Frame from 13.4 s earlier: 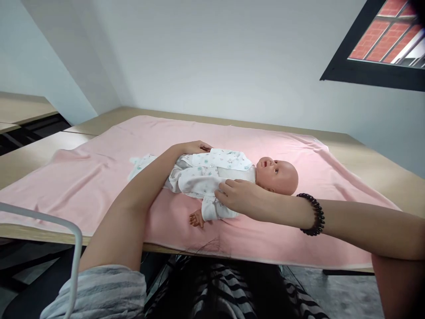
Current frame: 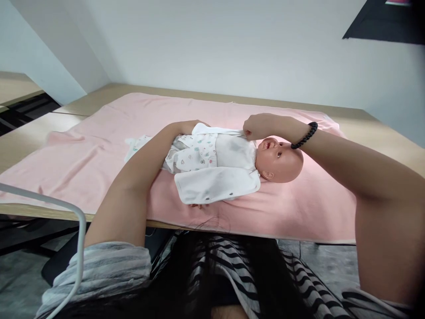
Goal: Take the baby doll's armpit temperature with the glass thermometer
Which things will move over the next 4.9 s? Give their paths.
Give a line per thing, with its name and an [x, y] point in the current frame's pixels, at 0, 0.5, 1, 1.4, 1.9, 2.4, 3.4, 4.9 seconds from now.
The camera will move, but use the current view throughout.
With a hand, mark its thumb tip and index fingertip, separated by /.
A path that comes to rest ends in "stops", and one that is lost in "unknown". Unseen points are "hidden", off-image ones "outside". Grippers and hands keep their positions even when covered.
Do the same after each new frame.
glass thermometer with blue cap: [242, 135] [282, 66] hidden hidden hidden hidden hidden [260, 137]
left hand: [208, 139]/[212, 137] [202, 121]/[208, 115] unknown
right hand: [256, 136]/[259, 135] [315, 43]/[311, 56] unknown

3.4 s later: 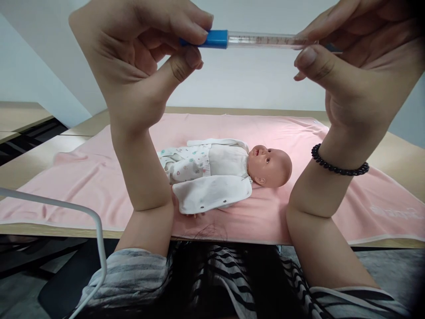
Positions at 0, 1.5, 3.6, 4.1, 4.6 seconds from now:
glass thermometer with blue cap: [256, 40] [247, 146] [247, 146] [247, 146] hidden
white patterned baby jacket: [214, 183] [214, 183] [210, 179] [214, 177] [213, 173]
left hand: [204, 56]/[212, 28] [202, 140]/[199, 141] [198, 190]/[195, 179] unknown
right hand: [311, 46]/[314, 32] [260, 136]/[258, 134] [238, 189]/[240, 199] [233, 194]/[244, 204] [238, 162]/[243, 167]

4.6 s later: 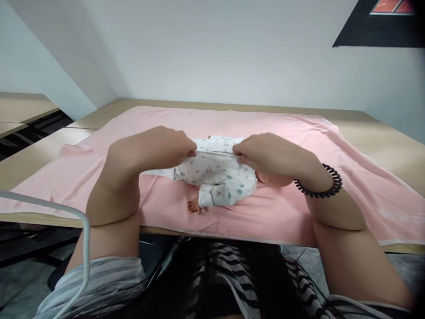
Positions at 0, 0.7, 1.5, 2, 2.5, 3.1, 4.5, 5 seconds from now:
left hand: [192, 160]/[183, 165] [195, 149]/[193, 149] [238, 155]/[240, 157] [237, 157]/[239, 155] [239, 159]/[236, 157] [237, 159]/[238, 157] stops
right hand: [244, 159]/[249, 165] [249, 157]/[249, 157] [254, 154]/[255, 154] [249, 147]/[250, 152] [252, 150]/[253, 151] [248, 146]/[247, 151] [250, 148]/[254, 153] [251, 148]/[253, 152]

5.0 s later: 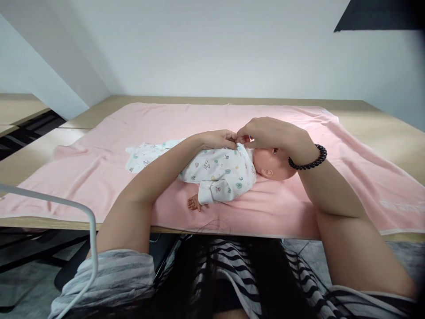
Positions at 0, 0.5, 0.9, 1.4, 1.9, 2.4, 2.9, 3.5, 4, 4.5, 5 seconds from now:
left hand: [237, 154]/[240, 150] [224, 147]/[225, 151] [219, 148]/[221, 148] [219, 150]/[223, 150] [218, 151]/[222, 152] [220, 153]/[214, 150] [219, 152]/[224, 153] [218, 155]/[220, 154] [219, 153]/[224, 154] [215, 146]/[218, 146] [206, 150]/[199, 145]
right hand: [251, 143]/[252, 147] [237, 142]/[235, 147] [229, 146]/[229, 146] [230, 146]/[232, 150] [227, 145]/[228, 145] [226, 142]/[221, 144] [228, 143]/[228, 150] [230, 143]/[225, 149] [230, 152]/[236, 157] [228, 149]/[229, 149] [217, 148]/[207, 143]

